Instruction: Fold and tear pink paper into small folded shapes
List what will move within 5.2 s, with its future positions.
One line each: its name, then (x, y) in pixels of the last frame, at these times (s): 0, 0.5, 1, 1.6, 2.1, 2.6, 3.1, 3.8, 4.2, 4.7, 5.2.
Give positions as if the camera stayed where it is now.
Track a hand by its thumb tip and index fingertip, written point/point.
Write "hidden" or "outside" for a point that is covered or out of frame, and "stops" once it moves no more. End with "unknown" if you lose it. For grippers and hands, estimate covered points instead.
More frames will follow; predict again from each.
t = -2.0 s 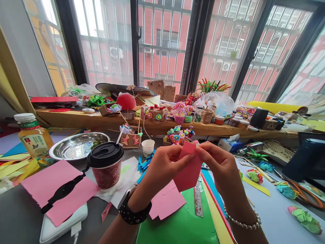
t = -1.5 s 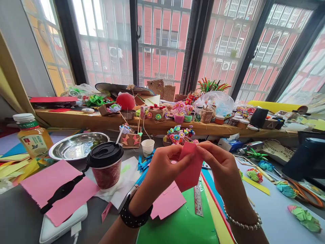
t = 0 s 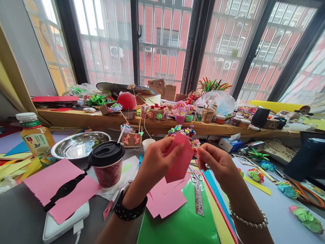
small folded pink paper: (179, 158) (181, 161) (184, 133) (189, 140) (196, 141) (195, 139) (190, 134) (193, 134) (198, 132) (200, 133) (196, 136)
left hand: (183, 146)/(181, 153) (188, 157)/(185, 160) (192, 148)/(195, 145) (191, 155)/(198, 149) (192, 153)/(191, 157) (197, 163)/(196, 165) (194, 156)/(199, 152) (195, 158)/(200, 154) (204, 165)/(202, 163) (199, 158)/(202, 158) (196, 157)/(203, 154)
right hand: (199, 149)/(201, 161) (192, 154)/(195, 157) (196, 147)/(194, 148) (202, 162)/(196, 159) (199, 165)/(197, 163) (199, 157)/(197, 158) (198, 152)/(204, 140) (199, 150)/(197, 156) (203, 148)/(202, 155) (202, 146)/(199, 154) (195, 154)/(196, 152)

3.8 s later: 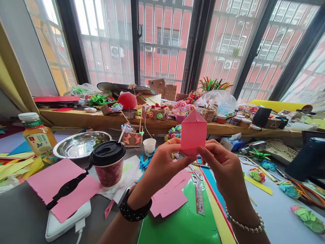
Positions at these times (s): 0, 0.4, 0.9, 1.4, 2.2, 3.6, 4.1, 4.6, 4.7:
small folded pink paper: (193, 133) (198, 132) (200, 132) (197, 135) (195, 135) (189, 153) (190, 154) stops
left hand: (196, 157)/(201, 153) (205, 164)/(203, 162) (200, 157)/(203, 157) (197, 156)/(203, 153) (200, 159)/(203, 155) (181, 146)/(181, 145) (180, 147)/(184, 146) (184, 145)/(186, 148) (183, 143)/(186, 150)
right hand: (200, 149)/(198, 155) (203, 147)/(203, 154) (202, 146)/(199, 153) (196, 153)/(197, 151) (201, 146)/(196, 146) (203, 152)/(202, 152) (204, 150)/(202, 146) (204, 151)/(199, 148) (203, 152)/(198, 149)

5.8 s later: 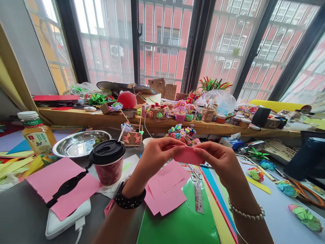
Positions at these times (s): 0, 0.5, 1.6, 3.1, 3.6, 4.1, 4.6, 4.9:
small folded pink paper: (189, 156) (189, 156) (187, 157) (189, 149) (183, 147) (189, 155) stops
left hand: (186, 147)/(187, 147) (185, 148)/(186, 149) (183, 147)/(184, 149) (184, 142)/(181, 136) (184, 140)/(174, 128) (191, 149)/(182, 137) (193, 151)/(183, 138) (191, 149)/(182, 139)
right hand: (195, 151)/(194, 149) (195, 150)/(194, 150) (194, 152)/(192, 152) (200, 146)/(199, 148) (191, 156)/(189, 160) (196, 150)/(195, 149) stops

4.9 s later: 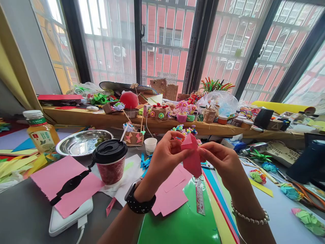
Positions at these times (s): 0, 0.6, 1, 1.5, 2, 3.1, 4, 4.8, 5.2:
small folded pink paper: (192, 155) (190, 154) (190, 155) (192, 159) (192, 158) (191, 154) (184, 148) (181, 144) (187, 161)
left hand: (195, 149)/(185, 140) (195, 149)/(181, 139) (198, 153)/(184, 141) (200, 157)/(187, 145) (198, 154)/(186, 143) (198, 154)/(186, 139) (189, 144)/(175, 134) (185, 141)/(170, 132) (191, 159)/(186, 149)
right hand: (199, 151)/(198, 151) (192, 163)/(193, 166) (190, 163)/(193, 167) (198, 153)/(195, 153) (197, 148)/(193, 151) (202, 145)/(196, 149) (192, 156)/(191, 161) (192, 154)/(191, 161) (197, 155)/(195, 161)

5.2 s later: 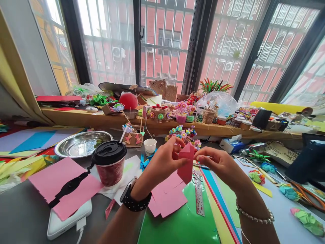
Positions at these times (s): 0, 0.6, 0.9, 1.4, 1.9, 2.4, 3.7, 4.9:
small folded pink paper: (186, 162) (194, 148) (193, 147) (194, 151) (193, 152) (193, 152) (191, 152) (189, 154)
left hand: (190, 160)/(185, 150) (191, 147)/(190, 145) (187, 148)/(188, 148) (188, 150)/(189, 150) (185, 147)/(189, 143) (189, 146)/(191, 150) (189, 149)/(190, 150) (185, 151)/(186, 152)
right hand: (196, 156)/(194, 162) (211, 143)/(212, 143) (211, 144)/(211, 146) (205, 150)/(204, 148) (205, 152)/(202, 147) (205, 153)/(199, 150) (198, 151)/(196, 149) (196, 151)/(195, 151)

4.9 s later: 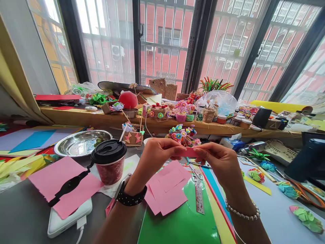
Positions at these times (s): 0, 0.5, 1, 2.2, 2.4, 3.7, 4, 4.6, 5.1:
small folded pink paper: (189, 152) (192, 151) (191, 154) (196, 150) (202, 150) (200, 155) (202, 153) (203, 150) (205, 151)
left hand: (185, 149)/(186, 151) (190, 151)/(192, 149) (188, 154)/(194, 151) (191, 153)/(189, 153) (197, 160)/(196, 162) (204, 160)/(202, 167) (206, 162)/(203, 165) (205, 156)/(204, 153) (205, 158)/(211, 157)
right hand: (196, 150)/(195, 150) (199, 150)/(199, 148) (199, 149)/(197, 153) (202, 150)/(204, 147) (202, 151)/(205, 143) (203, 151)/(204, 152) (206, 150)/(206, 152) (203, 150)/(207, 159) (204, 151)/(204, 152)

